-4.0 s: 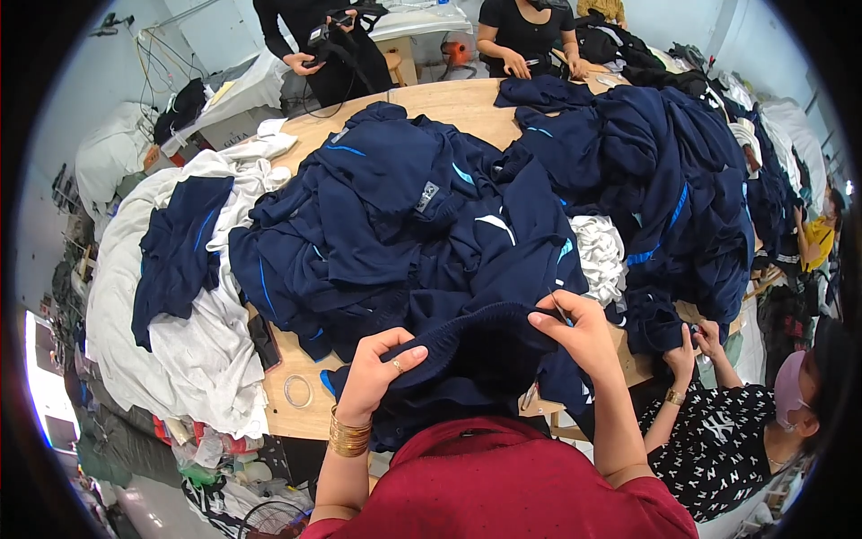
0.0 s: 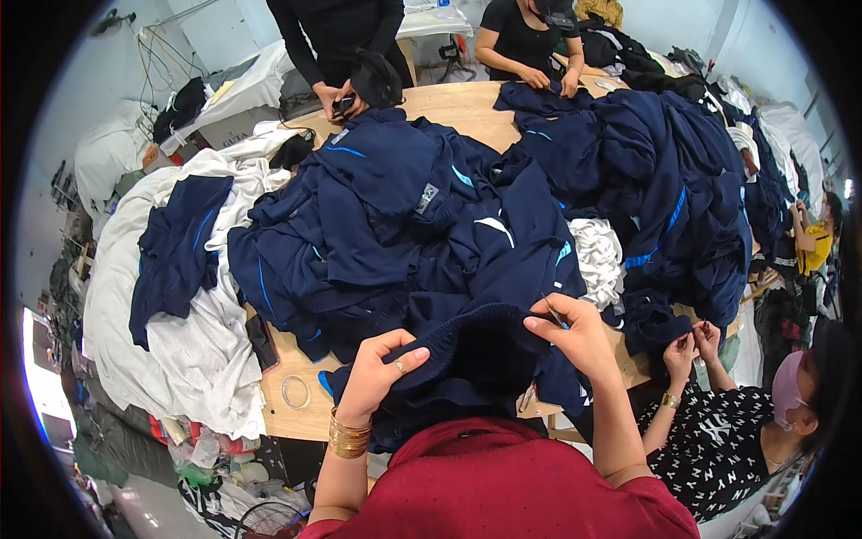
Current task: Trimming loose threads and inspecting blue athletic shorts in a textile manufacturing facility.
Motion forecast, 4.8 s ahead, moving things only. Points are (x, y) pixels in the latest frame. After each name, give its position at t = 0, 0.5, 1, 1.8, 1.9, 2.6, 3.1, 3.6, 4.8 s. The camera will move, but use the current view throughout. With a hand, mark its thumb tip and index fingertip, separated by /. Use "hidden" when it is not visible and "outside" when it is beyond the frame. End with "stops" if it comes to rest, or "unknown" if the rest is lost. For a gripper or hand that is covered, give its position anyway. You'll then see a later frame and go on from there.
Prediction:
blue-handled thread snips: (556, 315) (557, 317) (558, 318) (556, 318) (556, 317) (556, 316) (555, 315) (607, 322) (574, 317)
right hand: (529, 321)/(542, 319) (529, 323)/(540, 317) (529, 323)/(541, 319) (527, 323)/(540, 318) (528, 323)/(541, 318) (527, 322)/(541, 317) (528, 321)/(541, 316) (567, 338)/(571, 333) (542, 319)/(552, 315)

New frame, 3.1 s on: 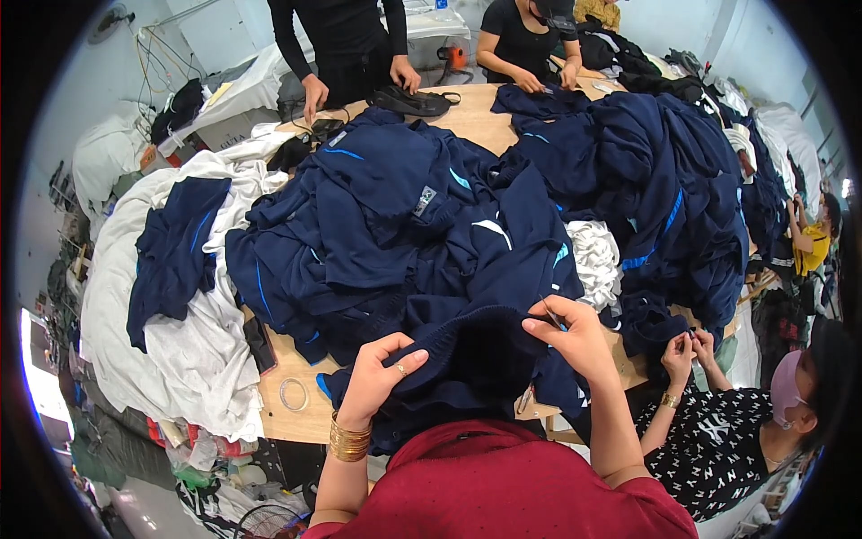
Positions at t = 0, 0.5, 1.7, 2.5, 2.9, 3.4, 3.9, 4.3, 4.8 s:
blue-handled thread snips: (554, 317) (605, 323) (572, 319) (569, 323) (558, 323) (549, 324) (543, 323) (544, 321) (530, 350)
left hand: (425, 355)/(421, 360) (397, 388)/(393, 383) (417, 362)/(414, 360) (408, 357)/(407, 347) unknown
right hand: (527, 323)/(540, 319) (566, 340)/(570, 335) (540, 321)/(550, 317) (537, 323)/(548, 317) (531, 324)/(545, 316) (524, 326)/(537, 318) (515, 324)/(529, 315) (516, 324)/(530, 315) (499, 359)/(504, 351)

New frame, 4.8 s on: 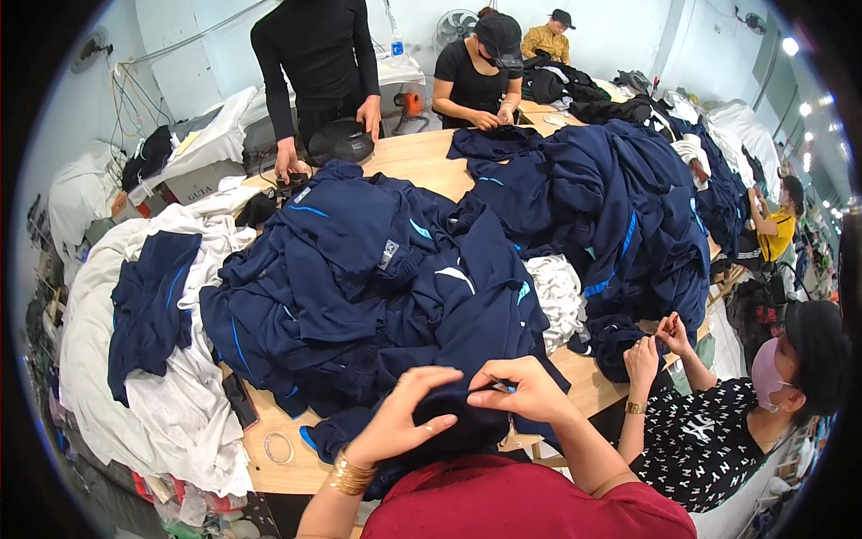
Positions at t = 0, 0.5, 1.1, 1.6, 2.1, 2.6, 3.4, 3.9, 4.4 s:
left hand: (451, 418)/(455, 381) (445, 415)/(438, 413) stops

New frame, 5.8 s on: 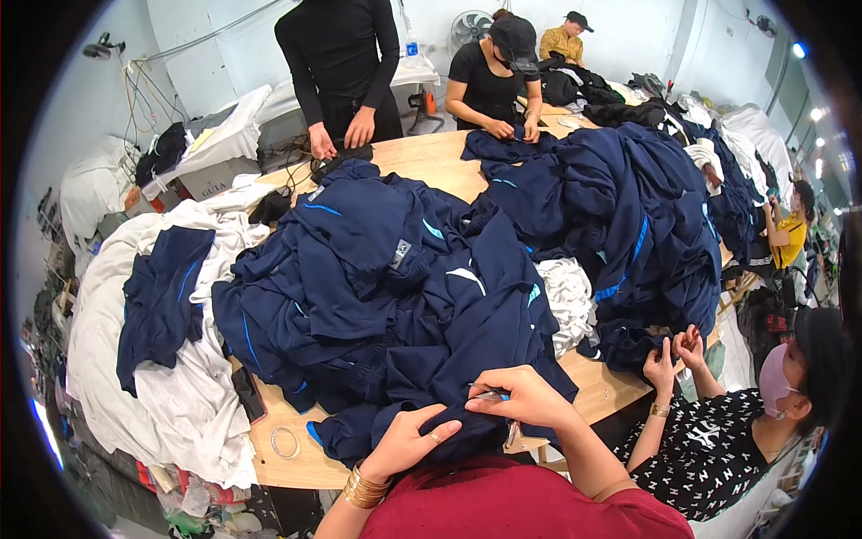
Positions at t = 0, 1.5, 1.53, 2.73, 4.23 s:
navy blue athletic shorts: (450, 395) (450, 394) (450, 394) (448, 408) (430, 398)
blue-handled thread snips: (494, 395) (494, 393) (494, 393) (560, 351) (511, 393)
left hand: (459, 426)/(452, 419) (459, 425)/(452, 416) (459, 425)/(452, 416) (377, 400)/(377, 407) (397, 390)/(411, 349)
right hand: (471, 408)/(476, 395) (470, 407)/(476, 393) (470, 407)/(476, 393) (537, 365)/(537, 368) (476, 391)/(472, 384)

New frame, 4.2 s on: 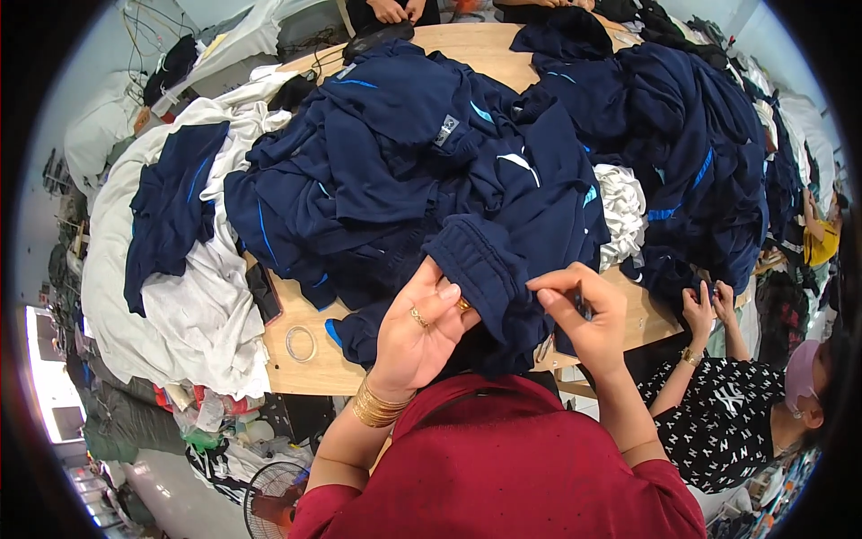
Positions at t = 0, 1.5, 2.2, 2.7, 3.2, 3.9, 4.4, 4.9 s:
blue-handled thread snips: (582, 302) (582, 326) (590, 277) (550, 302) stops
left hand: (451, 283)/(467, 232) (483, 296)/(482, 265) (489, 299)/(475, 270) (486, 302)/(474, 274) (488, 305)/(474, 279) (490, 302)/(479, 278) (497, 314)/(486, 287) (488, 314)/(485, 280)
right hand: (541, 294)/(537, 285) (533, 306)/(540, 288) (550, 274)/(555, 269) (532, 315)/(542, 286) (525, 315)/(539, 289) (533, 317)/(549, 290) (541, 318)/(549, 293) (536, 319)/(542, 287)

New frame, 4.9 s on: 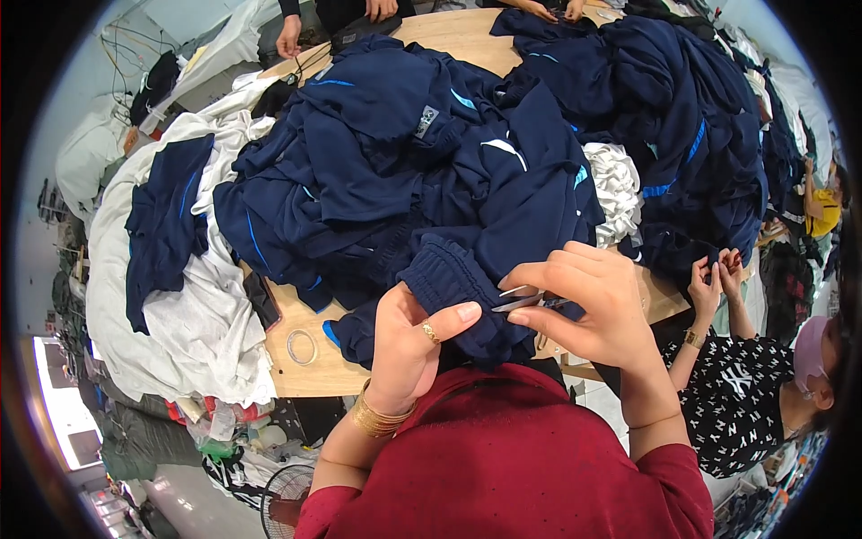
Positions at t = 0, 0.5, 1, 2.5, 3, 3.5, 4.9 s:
blue-handled thread snips: (528, 299) (533, 294) (523, 297) (587, 277) (556, 310) (533, 300) (571, 284)
left hand: (468, 311)/(465, 276) (466, 302)/(464, 265) (478, 298)/(463, 279) (465, 285)/(458, 270) (476, 293)/(461, 272) (453, 285)/(451, 255) (430, 274)/(470, 265)
right hand: (519, 313)/(523, 280) (522, 308)/(535, 284) (518, 307)/(530, 289) (547, 286)/(542, 279) (505, 301)/(516, 278) (496, 317)/(529, 276) (525, 262)/(529, 254)

